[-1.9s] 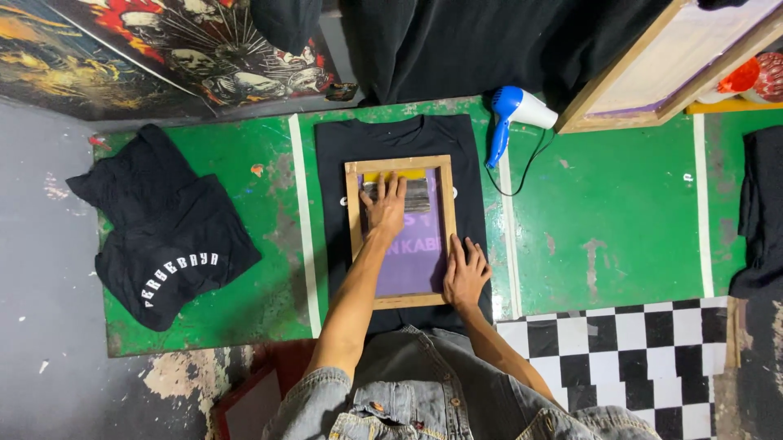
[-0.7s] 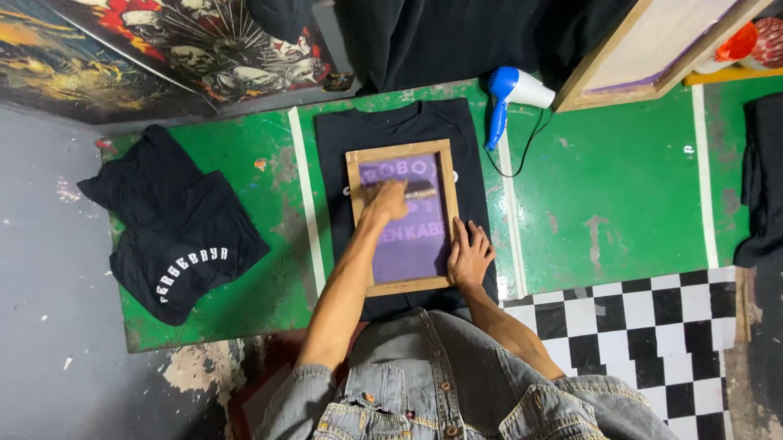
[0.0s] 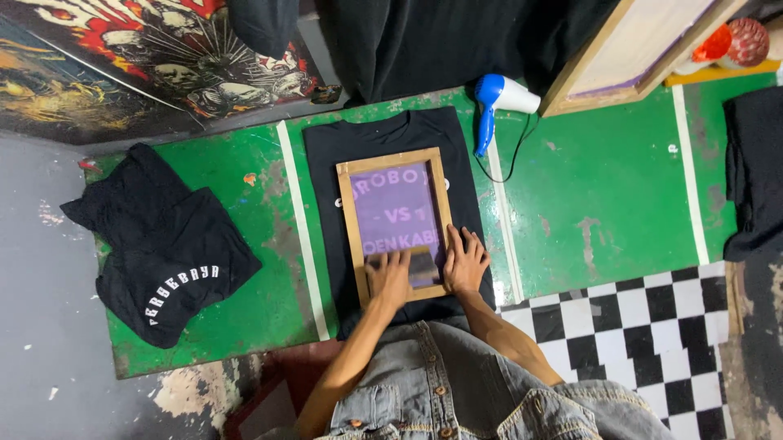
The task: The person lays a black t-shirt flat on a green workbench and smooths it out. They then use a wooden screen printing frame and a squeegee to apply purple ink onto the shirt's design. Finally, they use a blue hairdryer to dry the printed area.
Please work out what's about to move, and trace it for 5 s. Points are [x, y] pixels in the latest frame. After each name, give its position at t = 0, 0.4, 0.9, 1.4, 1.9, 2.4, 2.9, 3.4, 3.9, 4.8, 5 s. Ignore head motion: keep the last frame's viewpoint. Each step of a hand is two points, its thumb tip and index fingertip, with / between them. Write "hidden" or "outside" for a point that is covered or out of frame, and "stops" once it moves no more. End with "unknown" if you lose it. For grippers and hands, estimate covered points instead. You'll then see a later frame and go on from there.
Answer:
squeegee with yellow blade: [400, 265] [400, 271] [394, 179] [402, 277] [404, 239] [394, 183] [402, 281] [396, 233] [387, 183] [400, 249] [400, 198]
left hand: [406, 286]/[406, 250] [411, 279]/[407, 253] [399, 193]/[399, 165] [408, 298]/[409, 266] [409, 252]/[410, 241] [402, 198]/[400, 170] [411, 298]/[410, 268] [404, 246]/[406, 231] [393, 198]/[392, 168] [404, 260]/[407, 251] [406, 212]/[406, 184]

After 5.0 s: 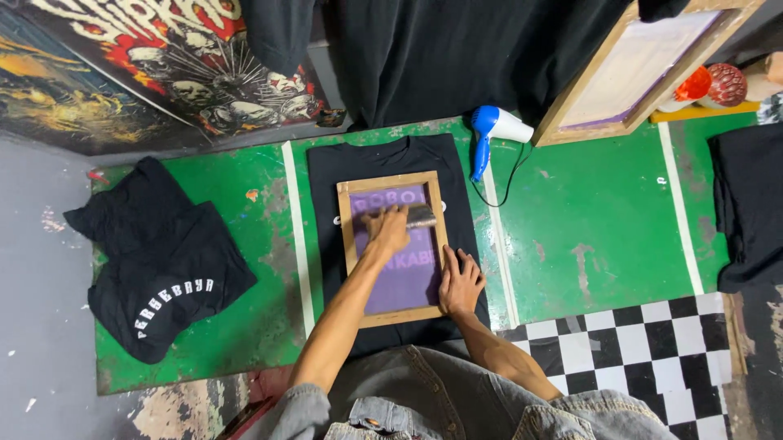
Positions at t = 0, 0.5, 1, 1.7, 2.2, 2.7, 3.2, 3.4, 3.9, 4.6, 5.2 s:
left hand: [405, 232]/[406, 206] [400, 220]/[405, 190] [403, 269]/[404, 228] [395, 324]/[387, 297] [401, 324]/[383, 306] [393, 338]/[391, 324] [390, 341]/[390, 325] [390, 342]/[390, 327] [391, 333]/[386, 321] [404, 314]/[397, 301] [391, 248]/[399, 209]
right hand: [447, 269]/[446, 246] [448, 268]/[446, 246] [446, 267]/[445, 246] [434, 318]/[437, 295] [446, 320]/[446, 304] [455, 319]/[452, 299] [456, 324]/[452, 302] [456, 328]/[452, 303] [450, 321]/[447, 302] [434, 316]/[444, 287] [442, 276]/[450, 260]

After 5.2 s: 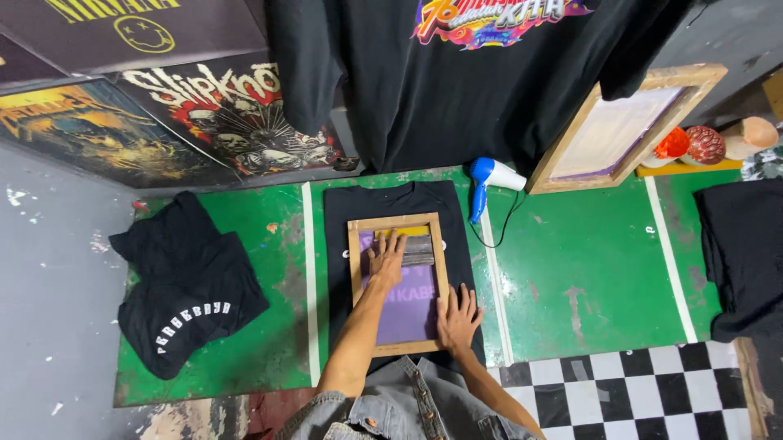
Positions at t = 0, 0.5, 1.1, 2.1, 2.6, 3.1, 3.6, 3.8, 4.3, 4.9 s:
squeegee with yellow blade: [404, 247] [404, 235] [400, 259] [398, 228] [400, 272] [402, 306] [398, 230] [397, 239] [401, 325] [403, 231]
left hand: [394, 272]/[403, 236] [408, 250]/[405, 227] [405, 272]/[402, 253] [399, 238]/[396, 228] [403, 285]/[404, 267] [407, 322]/[403, 317] [398, 242]/[397, 227] [398, 252]/[397, 233] [402, 341]/[405, 316] [401, 239]/[402, 233]

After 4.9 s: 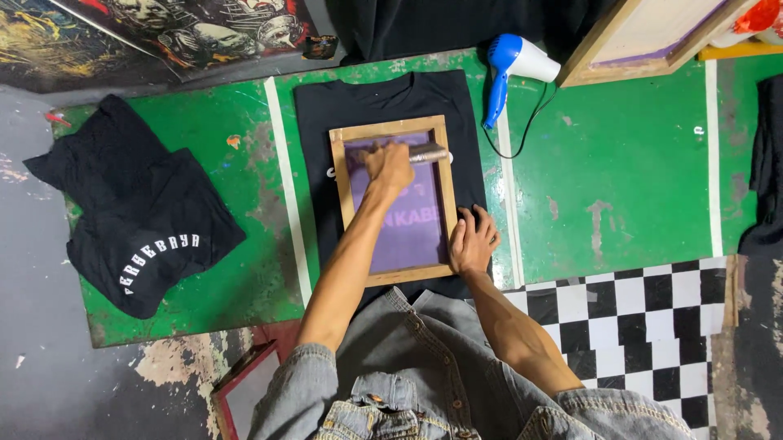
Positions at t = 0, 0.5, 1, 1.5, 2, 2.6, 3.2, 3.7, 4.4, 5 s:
squeegee with yellow blade: [407, 155] [405, 209] [413, 246] [405, 156] [407, 228] [405, 228] [394, 172] stops
left hand: [404, 163]/[405, 155] [408, 225]/[406, 195] [414, 260]/[411, 249] [405, 165]/[404, 153] [411, 242]/[407, 216] [400, 236]/[407, 235] [387, 200]/[393, 158] [402, 255]/[388, 218] [392, 280]/[389, 262] [392, 289]/[389, 274]
right hand: [460, 223]/[460, 211] [459, 222]/[459, 210] [459, 222]/[459, 211] [462, 222]/[460, 211] [459, 221]/[457, 210] [460, 220]/[459, 209] [460, 220]/[459, 208] [460, 221]/[459, 208] [444, 281]/[450, 240] [456, 287]/[454, 266]

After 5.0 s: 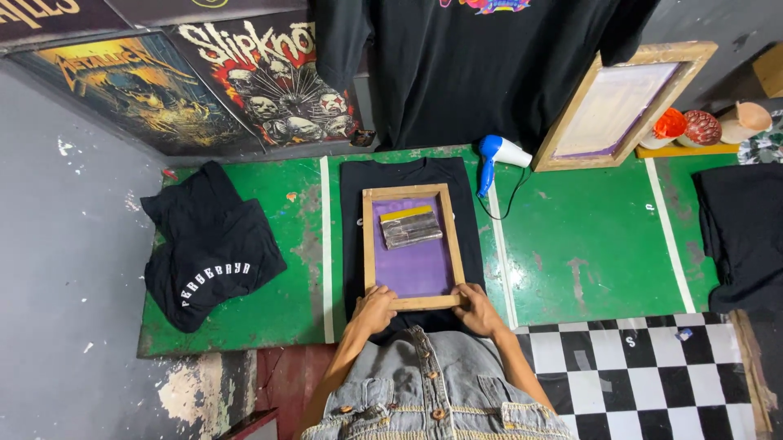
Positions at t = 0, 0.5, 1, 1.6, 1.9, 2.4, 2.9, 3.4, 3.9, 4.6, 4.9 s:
wooden printing frame with purple screen: [412, 246] [414, 242] [412, 240] [411, 237] [407, 241] [406, 249] [404, 248] [404, 254] [422, 251] [541, 253] [568, 250]
left hand: [398, 313]/[397, 301] [398, 309]/[397, 298] [395, 308]/[396, 294] [392, 301]/[393, 286] [391, 307]/[390, 298] [388, 312]/[393, 309] [369, 255]/[354, 249] [367, 248]/[357, 240] [380, 251]/[369, 242] [488, 253]/[471, 244] [515, 246]/[499, 237]
right hand: [452, 311]/[451, 292] [456, 306]/[455, 284] [454, 303]/[453, 283] [452, 281]/[462, 264] [440, 283]/[455, 281] [443, 294]/[460, 288] [432, 258]/[454, 250] [440, 256]/[452, 244] [454, 250]/[467, 244] [571, 249]/[578, 240] [594, 250]/[603, 245]

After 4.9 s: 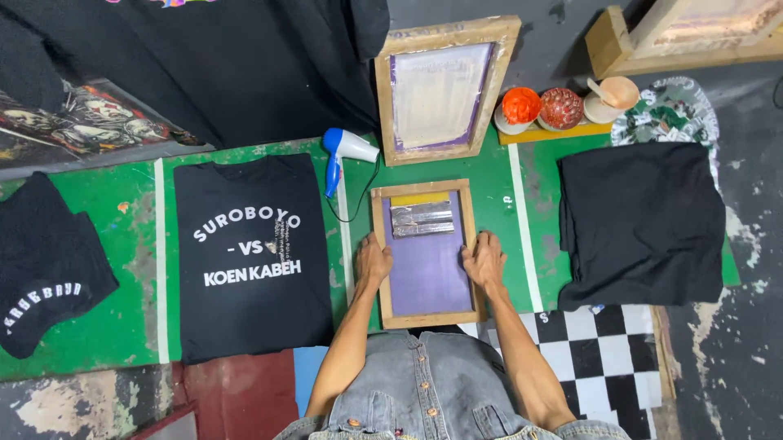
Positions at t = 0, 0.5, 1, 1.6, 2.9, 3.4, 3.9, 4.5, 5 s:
wooden printing frame with purple screen: [428, 253] [446, 253] [446, 237] stops
blue and white hairdryer: [344, 152] [344, 152] [344, 152] [352, 153] [210, 267] [248, 308] [156, 288] [240, 270] [191, 249]
left hand: [386, 247]/[374, 237] [405, 247]/[391, 236] [383, 221]/[368, 213] [338, 184]/[330, 177] [233, 273]/[240, 271] [265, 307]/[270, 315] [176, 281]/[189, 284] [278, 296]/[284, 288] [227, 266]/[223, 261]
right hand: [463, 249]/[475, 241] [479, 248]/[491, 243] [441, 229]/[450, 219] [348, 183]/[356, 180] [326, 273]/[333, 270] [330, 325]/[335, 313] [312, 310]/[312, 286] [227, 292]/[250, 280] [258, 278]/[273, 261]

